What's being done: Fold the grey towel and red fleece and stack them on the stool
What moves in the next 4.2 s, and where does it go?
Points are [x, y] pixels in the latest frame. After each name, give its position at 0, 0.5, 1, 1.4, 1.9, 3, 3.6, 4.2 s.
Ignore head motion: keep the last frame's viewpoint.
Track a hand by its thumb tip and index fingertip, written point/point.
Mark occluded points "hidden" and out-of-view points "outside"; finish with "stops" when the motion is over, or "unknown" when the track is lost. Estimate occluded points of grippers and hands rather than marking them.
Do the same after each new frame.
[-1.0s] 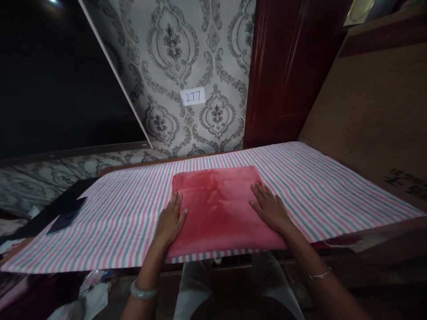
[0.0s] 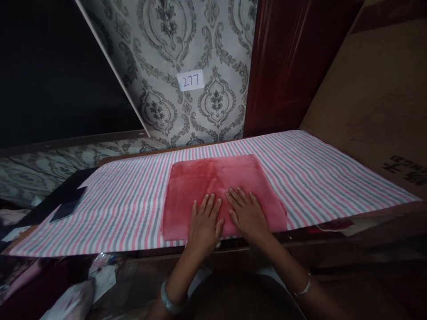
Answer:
left hand: [220, 219]/[220, 201] [184, 212]/[181, 197] [187, 191]/[188, 178] [212, 182]/[212, 171] [196, 180]/[193, 170] [212, 167]/[209, 162] [186, 168]/[183, 165] [168, 182]/[172, 181]
right hand: [231, 209]/[224, 195] [259, 207]/[254, 191] [250, 183]/[245, 169] [223, 180]/[218, 169] [239, 174]/[239, 164] [222, 165]/[221, 161] [239, 160]/[239, 161] [268, 178]/[268, 170]

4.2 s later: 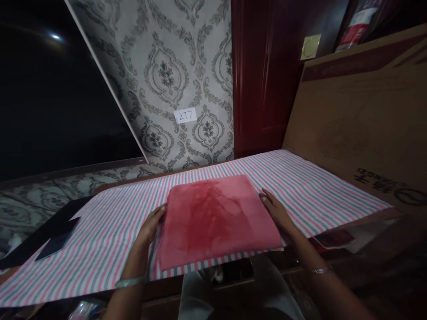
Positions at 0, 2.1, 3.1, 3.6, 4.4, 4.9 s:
folded red fleece: [215, 218] [219, 219] [217, 220] [215, 215] [215, 210] [215, 209]
right hand: [261, 196]/[260, 188] [259, 201]/[249, 203] [256, 204]/[250, 196] [250, 197]/[247, 180] [265, 202]/[261, 200] [234, 185]/[237, 186]

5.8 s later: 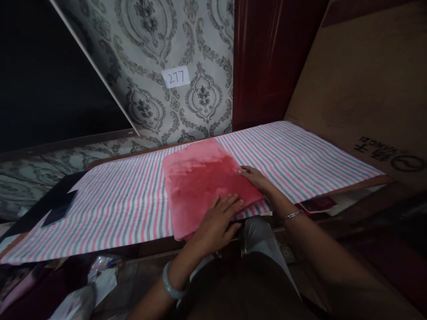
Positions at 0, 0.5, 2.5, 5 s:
folded red fleece: [205, 184] [207, 186] outside hidden
left hand: [239, 225]/[246, 201] [176, 189]/[168, 179] unknown

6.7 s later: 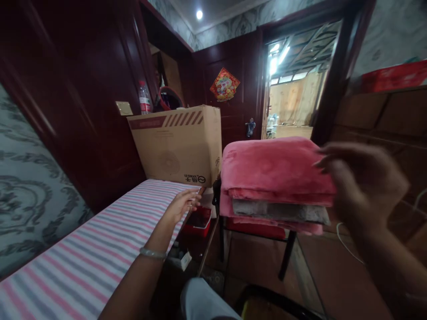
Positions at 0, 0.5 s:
left hand: [198, 194]/[198, 190] [95, 283]/[96, 273]
right hand: [329, 161]/[324, 146] [168, 262]/[154, 261]

